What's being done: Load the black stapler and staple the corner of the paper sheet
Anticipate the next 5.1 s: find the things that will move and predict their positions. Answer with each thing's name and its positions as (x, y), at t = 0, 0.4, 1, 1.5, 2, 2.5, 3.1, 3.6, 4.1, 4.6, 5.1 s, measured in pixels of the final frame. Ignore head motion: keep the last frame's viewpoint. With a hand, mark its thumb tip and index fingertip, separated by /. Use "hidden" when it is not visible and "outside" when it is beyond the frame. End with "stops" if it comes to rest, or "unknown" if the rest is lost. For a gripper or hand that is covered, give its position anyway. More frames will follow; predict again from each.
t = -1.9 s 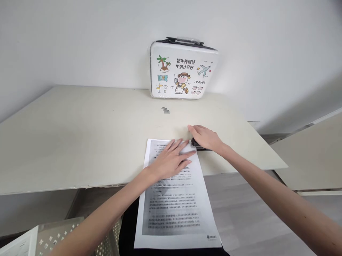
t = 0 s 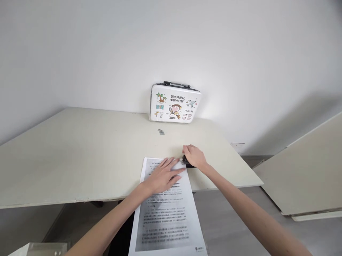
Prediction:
black stapler: (189, 162) (193, 162) (205, 162) (212, 160) (219, 158) (221, 161) (221, 159) (175, 147) (169, 146) stops
printed paper sheet: (166, 206) (166, 206) (169, 193) (168, 191) (192, 170) (212, 151) stops
left hand: (181, 177)/(186, 170) (176, 178)/(181, 170) (168, 174)/(172, 166) (148, 192)/(156, 172) (179, 168)/(177, 153) (208, 152)/(200, 141) (174, 145)/(175, 143) (158, 135)/(159, 139) (153, 134)/(155, 137) (140, 130)/(143, 133) (144, 128)/(152, 133)
right hand: (185, 147)/(183, 154) (199, 155)/(199, 165) (204, 163)/(204, 161) (214, 157)/(209, 159) (223, 152)/(215, 155) (222, 155)/(217, 159) (220, 155)/(216, 159) (174, 147)/(174, 145) (178, 138)/(173, 141) (178, 139)/(175, 142) (169, 146)/(171, 143)

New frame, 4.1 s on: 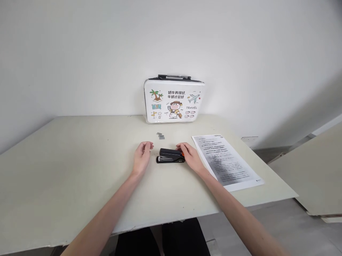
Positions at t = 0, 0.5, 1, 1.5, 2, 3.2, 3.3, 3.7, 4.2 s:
black stapler: (170, 156) (170, 156) (171, 154) (171, 151) (166, 156) (175, 148) (175, 148) (175, 150) (156, 145)
left hand: (149, 143)/(153, 146) (134, 139)/(139, 141) (138, 136)/(149, 141) (143, 145)/(157, 147) (145, 147)/(158, 145) (161, 151)/(159, 141) (164, 154)/(163, 144) (161, 150)/(163, 147) (145, 144)/(145, 150)
right hand: (181, 145)/(176, 148) (182, 145)/(178, 149) (171, 156)/(173, 152) (181, 156)/(172, 154) (173, 159)/(166, 161) (184, 154)/(177, 150) (184, 154)/(177, 150) (178, 153)/(176, 149) (155, 149)/(158, 144)

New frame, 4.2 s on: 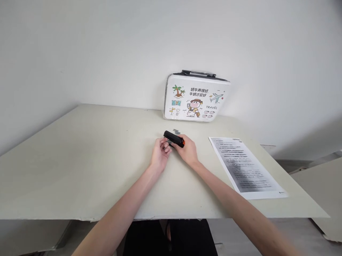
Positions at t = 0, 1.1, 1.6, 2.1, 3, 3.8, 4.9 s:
black stapler: (174, 139) (161, 128) stops
strip of staples: hidden (185, 145) (259, 149) (261, 152) stops
left hand: (165, 136)/(164, 142) (166, 136)/(171, 138) (175, 138)/(176, 140) (181, 139)/(180, 141) (184, 141)/(182, 143) stops
right hand: (173, 143)/(175, 138) (187, 147)/(186, 145) (259, 149)/(258, 150) (244, 161)/(240, 158) (197, 189)/(191, 174) (196, 188)/(190, 175) (234, 182)/(225, 170)

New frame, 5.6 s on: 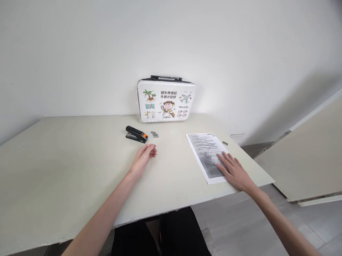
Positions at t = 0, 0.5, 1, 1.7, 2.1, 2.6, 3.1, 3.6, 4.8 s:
black stapler: (136, 134) (136, 134) (136, 134) (136, 134) (136, 134) (136, 134) (134, 137) (182, 156) (204, 168)
printed paper sheet: (212, 156) (204, 163) (188, 177) (143, 192) (138, 189) (137, 187) (140, 177) stops
left hand: (155, 145)/(156, 148) (157, 146)/(158, 149) (165, 153)/(164, 154) (140, 170)/(137, 158) (135, 168)/(133, 156) (134, 168)/(134, 157) (127, 166)/(133, 158) (134, 167)/(133, 155) (190, 175)/(191, 169)
right hand: (219, 166)/(217, 155) (212, 172)/(211, 159) (197, 187)/(194, 170) (156, 201)/(151, 185) (162, 185)/(155, 181) (153, 145)/(151, 138) (137, 137)/(138, 134) (186, 157)/(185, 153) (216, 160)/(207, 158)

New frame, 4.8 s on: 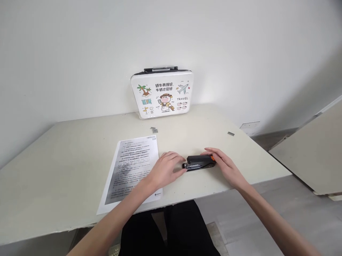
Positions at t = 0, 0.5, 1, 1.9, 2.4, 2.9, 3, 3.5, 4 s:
strip of staples: (155, 132) (155, 132) (155, 132) (159, 130) (171, 154) (176, 163) (176, 163) (178, 164) (179, 165)
left hand: (186, 170)/(187, 164) (192, 166)/(187, 166) (174, 165)/(170, 160) (159, 131)/(158, 133) (173, 155)/(174, 155) (178, 164)/(179, 164) (179, 164)/(180, 165) (180, 165)/(181, 165) (182, 166)/(182, 166)

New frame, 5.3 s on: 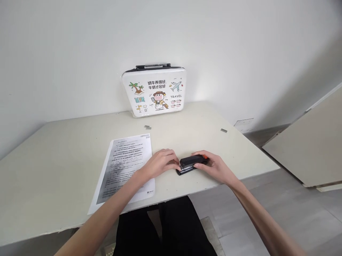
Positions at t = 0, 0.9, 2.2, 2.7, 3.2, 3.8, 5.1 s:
black stapler: (192, 164) (192, 164) (191, 165) (192, 165) (190, 164) (183, 166) (184, 166)
printed paper sheet: (125, 170) (126, 171) (139, 215) (150, 216) (150, 220) (160, 221) (160, 221)
left hand: (184, 169)/(179, 167) (137, 136)/(136, 136) (154, 159)/(153, 161) (160, 161)/(160, 162) (172, 193)/(176, 176) (175, 193)/(180, 177) unknown
right hand: (195, 165)/(192, 157) (194, 165)/(193, 158) (193, 167)/(193, 160) (193, 167)/(193, 161) (190, 167)/(191, 161) (173, 148)/(175, 156) (173, 152)/(175, 158)

